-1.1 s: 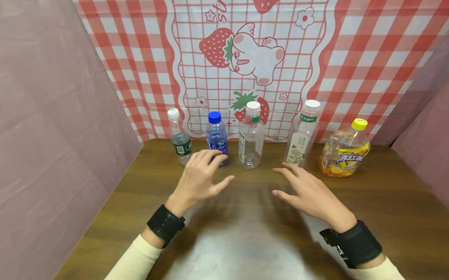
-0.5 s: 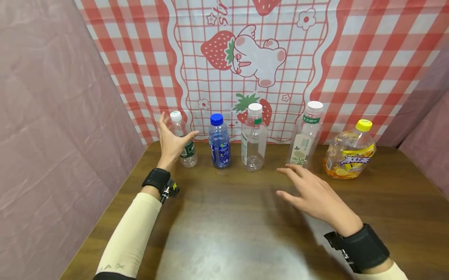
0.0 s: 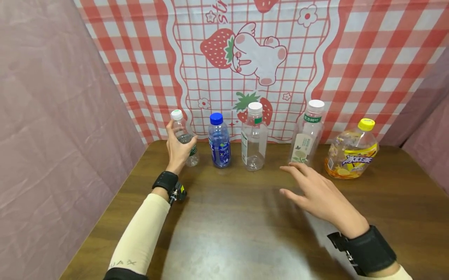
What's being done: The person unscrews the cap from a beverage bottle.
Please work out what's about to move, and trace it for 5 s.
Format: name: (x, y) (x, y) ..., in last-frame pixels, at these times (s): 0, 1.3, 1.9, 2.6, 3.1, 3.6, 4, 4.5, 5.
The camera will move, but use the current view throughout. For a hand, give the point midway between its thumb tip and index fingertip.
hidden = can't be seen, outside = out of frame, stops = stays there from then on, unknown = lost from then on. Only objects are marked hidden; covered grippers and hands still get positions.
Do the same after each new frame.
small clear water bottle with green label: (184, 142) (251, 178) (260, 182) stops
small white cap with green logo: (177, 114) (273, 163) (294, 172) (295, 173) (293, 172) (293, 169) (293, 169) (291, 170) (289, 165)
left hand: (191, 128) (264, 175) (274, 178) (275, 181) (275, 184) (275, 177) (274, 178) (275, 182) (274, 177)
right hand: (284, 178) (288, 166) (293, 174) (297, 177) (296, 177) (296, 174) (296, 176) (295, 175) (291, 170)

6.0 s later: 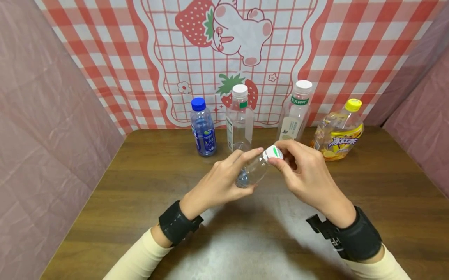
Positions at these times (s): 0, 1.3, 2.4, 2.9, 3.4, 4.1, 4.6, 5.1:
small clear water bottle with green label: (246, 173) (245, 172) (247, 172) (247, 173) (247, 173) (240, 167) (230, 155) (230, 154)
small white cap with green logo: (274, 153) (274, 151) (277, 152) (277, 154) (278, 154) (285, 146) (261, 192) (255, 194)
left hand: (261, 168) (260, 166) (261, 166) (262, 167) (262, 167) (255, 160) (243, 148) (242, 146)
right hand: (274, 154) (275, 155) (279, 156) (278, 154) (280, 156) (285, 150) (264, 193) (258, 197)

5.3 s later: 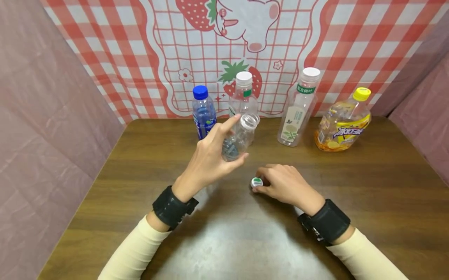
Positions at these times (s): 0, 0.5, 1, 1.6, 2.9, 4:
small clear water bottle with green label: (234, 145) (230, 143) (170, 117) (168, 115) (174, 117) (174, 117)
left hand: (246, 137) (242, 133) (172, 97) (173, 101) (186, 109) (215, 105)
right hand: (260, 187) (261, 184) (273, 164) (278, 162) (282, 159) (283, 160)

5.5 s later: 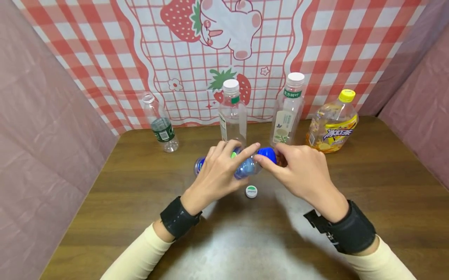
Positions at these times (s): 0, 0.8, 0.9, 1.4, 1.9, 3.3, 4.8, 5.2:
right hand: (273, 163) (270, 160) (269, 159) (266, 157) (271, 157) (274, 158) (272, 158) (269, 157)

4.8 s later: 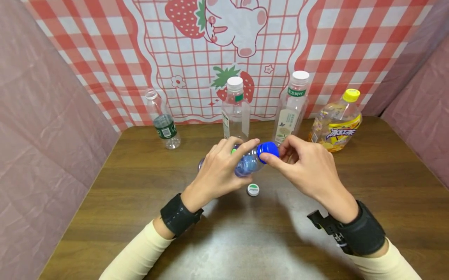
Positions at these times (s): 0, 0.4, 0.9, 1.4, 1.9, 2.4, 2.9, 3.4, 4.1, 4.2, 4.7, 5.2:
blue drink bottle: (239, 163) (239, 162) (239, 163) (240, 163) (240, 164) (233, 154) (227, 148) (225, 145) (199, 129) (199, 126) (203, 121) (202, 121)
blue bottle cap: (269, 152) (270, 152) (271, 151) (272, 152) (272, 156) (282, 167) (274, 186) stops
left hand: (259, 159) (259, 159) (260, 160) (262, 162) (261, 161) (248, 146) (241, 140) (239, 138) (206, 113) (206, 110) (208, 109) (205, 113)
right hand: (276, 157) (273, 156) (270, 153) (272, 155) (272, 156) (281, 170) (275, 190) (273, 191) (277, 168) (279, 166) (283, 166) (283, 166)

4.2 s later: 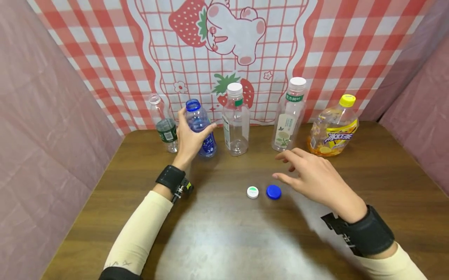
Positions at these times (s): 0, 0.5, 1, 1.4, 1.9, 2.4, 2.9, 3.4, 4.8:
clear square tea bottle with white cap: (236, 122) (236, 122) (236, 122) (236, 122) (236, 122) (240, 121) (239, 137) (241, 155) (246, 166)
left hand: (208, 115) (209, 114) (206, 118) (229, 123) (245, 106) (248, 111) (251, 129) (252, 154) (261, 166)
right hand: (278, 169) (282, 168) (281, 168) (282, 167) (285, 168) (285, 167) (285, 164) (280, 155) (281, 155)

